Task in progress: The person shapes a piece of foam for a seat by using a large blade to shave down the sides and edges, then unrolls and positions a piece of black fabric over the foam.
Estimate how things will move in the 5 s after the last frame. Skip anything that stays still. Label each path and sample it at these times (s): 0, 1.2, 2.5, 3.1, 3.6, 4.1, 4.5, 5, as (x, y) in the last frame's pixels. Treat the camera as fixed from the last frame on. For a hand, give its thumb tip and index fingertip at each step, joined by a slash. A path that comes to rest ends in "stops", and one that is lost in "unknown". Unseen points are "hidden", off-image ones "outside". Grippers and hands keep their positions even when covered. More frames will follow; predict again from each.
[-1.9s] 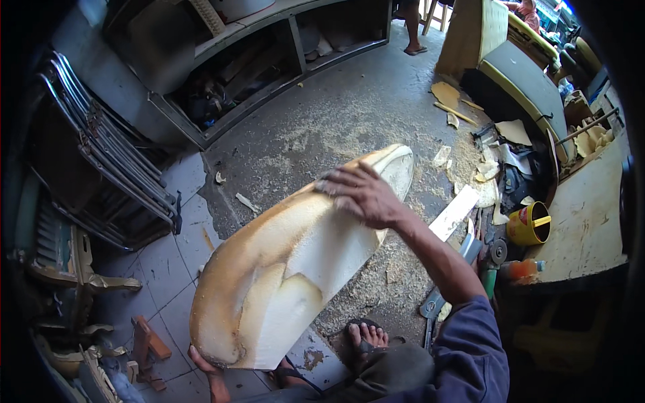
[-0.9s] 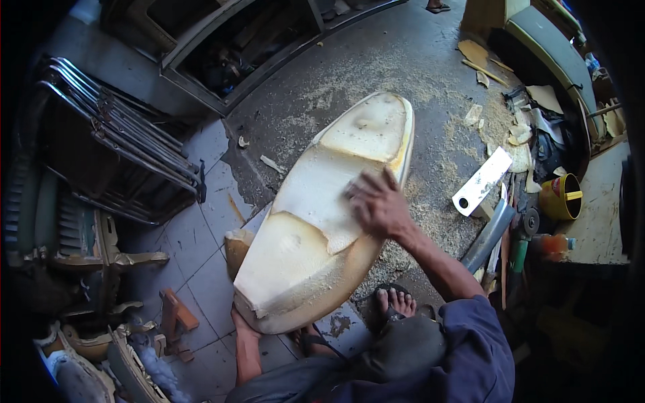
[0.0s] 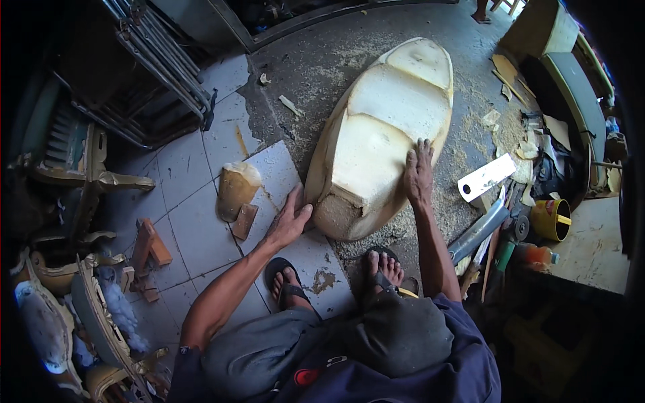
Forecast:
cream foam motorcycle seat: (383, 131) (394, 119) (393, 121) (395, 119) (380, 112) (384, 109) (398, 115) (394, 116)
flat rectangular metal blade with a hole: (487, 178) (487, 178) (487, 178) (487, 178) (487, 178) (487, 178) (495, 177) (463, 199)
left hand: (311, 208)/(302, 195) (418, 214)/(423, 175) (422, 211)/(422, 173) (422, 202)/(421, 170) (419, 212)/(411, 181) (418, 202)/(414, 177) (413, 187)/(414, 164) (412, 192)/(414, 175)
right hand: (410, 151)/(419, 140) (425, 223)/(433, 214) (420, 223)/(427, 215) (458, 189)/(456, 180) (407, 189)/(418, 170) (417, 182)/(423, 167) (469, 182)/(492, 182) (452, 224)/(458, 219)

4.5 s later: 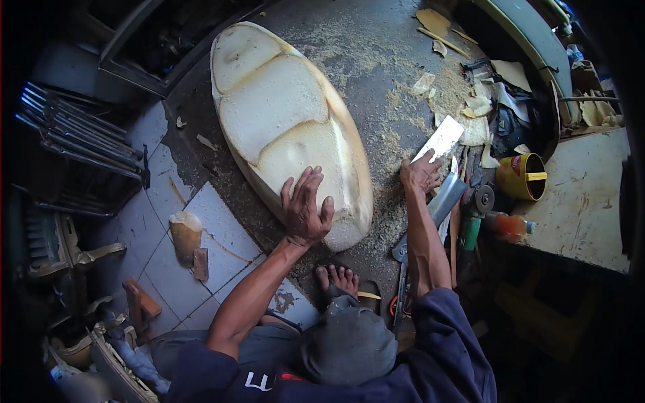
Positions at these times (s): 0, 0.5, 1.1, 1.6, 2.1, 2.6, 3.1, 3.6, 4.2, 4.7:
cream foam motorcycle seat: (288, 127) (287, 128) (284, 122) (281, 128) (283, 127) (278, 134) (279, 131) (278, 128) (276, 131) (281, 124)
flat rectangular metal blade with a hole: (436, 147) (400, 185) (357, 143) (377, 216) (368, 153) (375, 204) (375, 188) (361, 141) (367, 187) (354, 121)
left hand: (326, 198)/(321, 174) (328, 203)/(326, 184) (339, 204)/(342, 176) (341, 209)/(342, 181) (341, 205)/(341, 177) (337, 207)/(338, 178) (339, 206)/(340, 178) (337, 203)/(337, 173) (336, 209)/(336, 181) (340, 202)/(341, 173)
right hand: (406, 161)/(434, 153) (391, 217)/(400, 207) (369, 200)/(367, 187) (381, 256)/(379, 240) (377, 195)/(376, 183) (379, 243)/(379, 228) (381, 227)/(383, 214) (374, 191)/(371, 181) (373, 227)/(372, 212) (367, 163)/(363, 160)

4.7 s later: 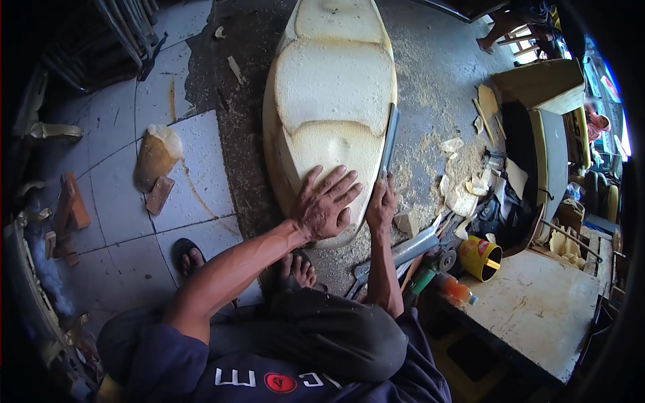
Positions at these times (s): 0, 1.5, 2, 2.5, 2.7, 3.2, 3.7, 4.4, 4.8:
flat rectangular metal blade with a hole: (388, 146) (347, 260) (370, 198) (351, 248) (355, 214) (360, 209) (345, 240) (348, 232) (365, 197)
right hand: (377, 187)/(372, 180) (350, 250)/(352, 236) (352, 254)/(349, 243) (336, 276)/(341, 263) (338, 261)/(344, 247) (340, 250)/(345, 237) (333, 265)/(338, 254) (335, 265)/(339, 253) (346, 242)/(348, 232)

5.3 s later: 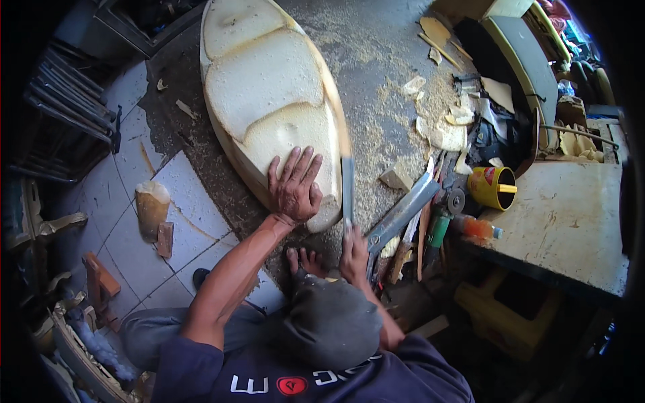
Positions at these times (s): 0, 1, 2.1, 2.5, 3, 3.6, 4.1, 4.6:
cream foam motorcycle seat: (273, 103) (273, 104) (275, 105) (284, 114) (174, 81) (47, 201) (57, 225) (68, 244)
flat rectangular metal blade with a hole: (348, 197) (352, 156) (432, 139) (387, 215) (340, 158) (390, 128) (220, 111) (395, 116)
left hand: (314, 186)/(320, 157) (315, 182)/(320, 152) (326, 165)/(329, 145) (208, 86)/(211, 92) (107, 55)/(109, 58) unknown
right hand: (347, 229)/(348, 217) (351, 202)/(347, 198) (406, 176)/(421, 163) (362, 248)/(368, 235) (335, 199)/(338, 196) (385, 162)/(389, 162) (237, 122)/(248, 120) (391, 143)/(400, 150)

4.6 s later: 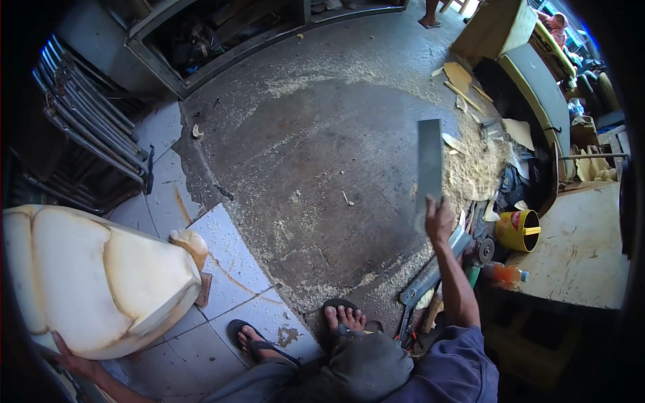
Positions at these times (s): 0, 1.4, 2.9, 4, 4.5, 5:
cream foam motorcycle seat: (93, 277) (100, 300) (231, 184) (269, 211) (271, 221) (265, 227)
flat rectangular metal blade with a hole: (429, 171) (377, 85) (395, 274) (398, 155) (397, 184) (396, 209)
left hand: (53, 338)/(49, 327) (73, 376)/(66, 368) (186, 221)/(190, 214) (365, 161)/(350, 134) (359, 188)/(345, 159) (358, 189)/(346, 160)
right hand: (426, 199)/(434, 204) (374, 96)/(385, 104) (397, 297)/(404, 300) (407, 202)/(408, 179) (406, 245)/(398, 213) (406, 259)/(394, 231)

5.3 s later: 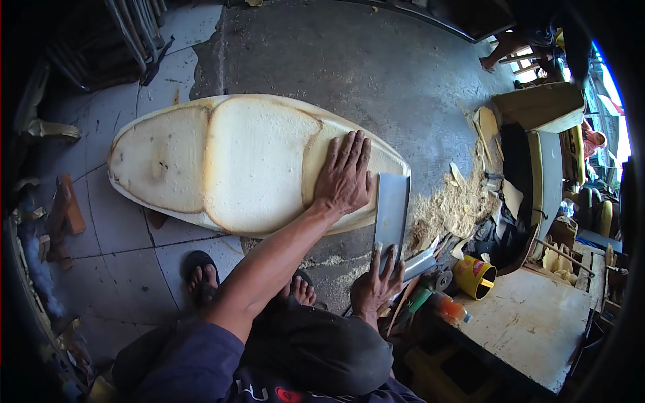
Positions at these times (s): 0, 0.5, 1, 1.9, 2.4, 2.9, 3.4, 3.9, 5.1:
flat rectangular metal blade with a hole: (391, 220) (403, 152) (386, 220) (392, 188) (397, 184) (401, 169) (404, 202) (408, 159) (385, 206)
right hand: (382, 261)/(385, 231) (391, 226)/(393, 192) (377, 263)/(379, 232) (385, 247)/(387, 215) (385, 250)/(387, 217) (399, 232)/(400, 202) (399, 254)/(400, 225) (402, 227)/(402, 193) (378, 261)/(379, 229)

